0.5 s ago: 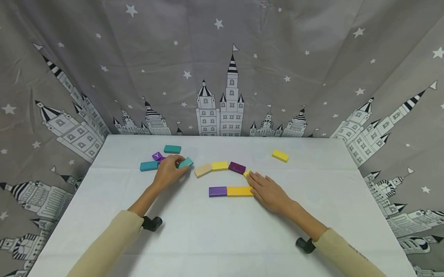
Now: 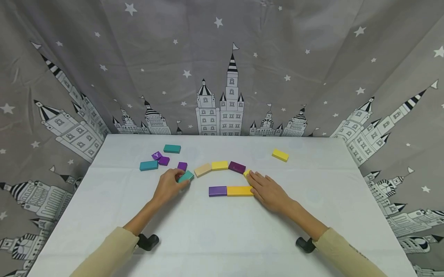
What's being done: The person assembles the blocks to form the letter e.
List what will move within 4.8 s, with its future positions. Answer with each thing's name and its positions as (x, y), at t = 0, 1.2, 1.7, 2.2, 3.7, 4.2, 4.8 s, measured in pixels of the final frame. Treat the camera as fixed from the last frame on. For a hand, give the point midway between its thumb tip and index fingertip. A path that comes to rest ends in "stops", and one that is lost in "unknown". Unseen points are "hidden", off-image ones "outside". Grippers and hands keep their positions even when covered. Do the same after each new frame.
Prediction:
teal rectangular block: (186, 178) (190, 180) (193, 183) (196, 184) stops
small purple square block: (182, 166) (182, 166) (182, 166) (182, 166) (183, 168) (194, 174) (204, 188)
left hand: (179, 176) (183, 181) (185, 182) (187, 182) (174, 168) (186, 175) (195, 188)

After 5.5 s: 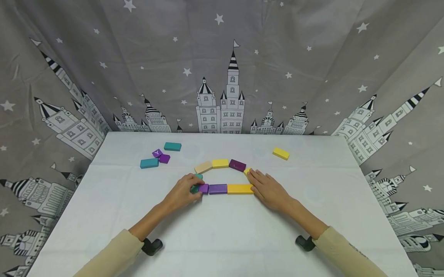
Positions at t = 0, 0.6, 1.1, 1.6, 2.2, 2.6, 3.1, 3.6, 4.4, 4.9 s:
blue-teal rectangular block: (149, 163) (149, 163) (149, 163) (149, 163) (149, 162) (150, 163) (151, 165) (166, 176) (191, 201) (195, 203)
left hand: (195, 189) (195, 190) (194, 186) (155, 163) (141, 162) (140, 163) (141, 166) (155, 177) (181, 201) (185, 203)

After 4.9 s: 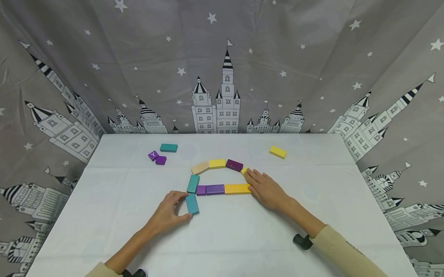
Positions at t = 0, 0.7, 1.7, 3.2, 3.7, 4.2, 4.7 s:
teal rectangular block: (169, 148) (169, 148) (169, 148) (169, 148) (169, 148) (171, 149) (179, 158)
left hand: (182, 204) (183, 203) (183, 203) (159, 145) (160, 145) (162, 147) (170, 157)

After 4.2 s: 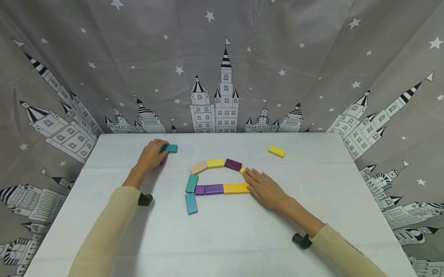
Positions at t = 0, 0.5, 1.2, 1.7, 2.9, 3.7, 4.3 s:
teal rectangular block: (169, 148) (177, 157) (191, 193) (197, 215) (203, 224) stops
left hand: (160, 147) (168, 156) (181, 192) (187, 213) (193, 222) (195, 225) (189, 226)

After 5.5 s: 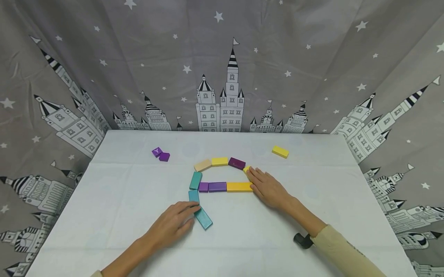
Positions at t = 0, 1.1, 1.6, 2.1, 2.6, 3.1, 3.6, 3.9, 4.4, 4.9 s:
yellow rectangular block: (280, 152) (280, 152) (280, 152) (280, 152) (280, 152) (280, 152) (279, 153) (267, 163) (244, 195) (228, 222)
left hand: (189, 213) (190, 184) (191, 185) unknown

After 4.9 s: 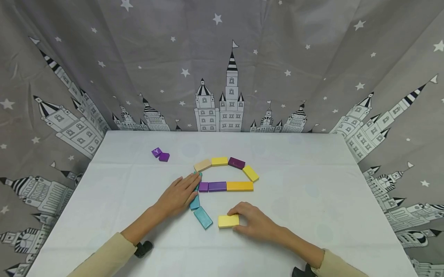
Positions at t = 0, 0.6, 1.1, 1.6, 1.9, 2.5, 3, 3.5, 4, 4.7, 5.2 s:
yellow rectangular block: (228, 222) (224, 226) (222, 226) (222, 228) (220, 230) stops
right hand: (223, 220) (217, 226) (210, 226) (208, 229) (207, 231) (205, 232) (205, 232) (205, 231) (211, 219) (237, 180) (241, 176)

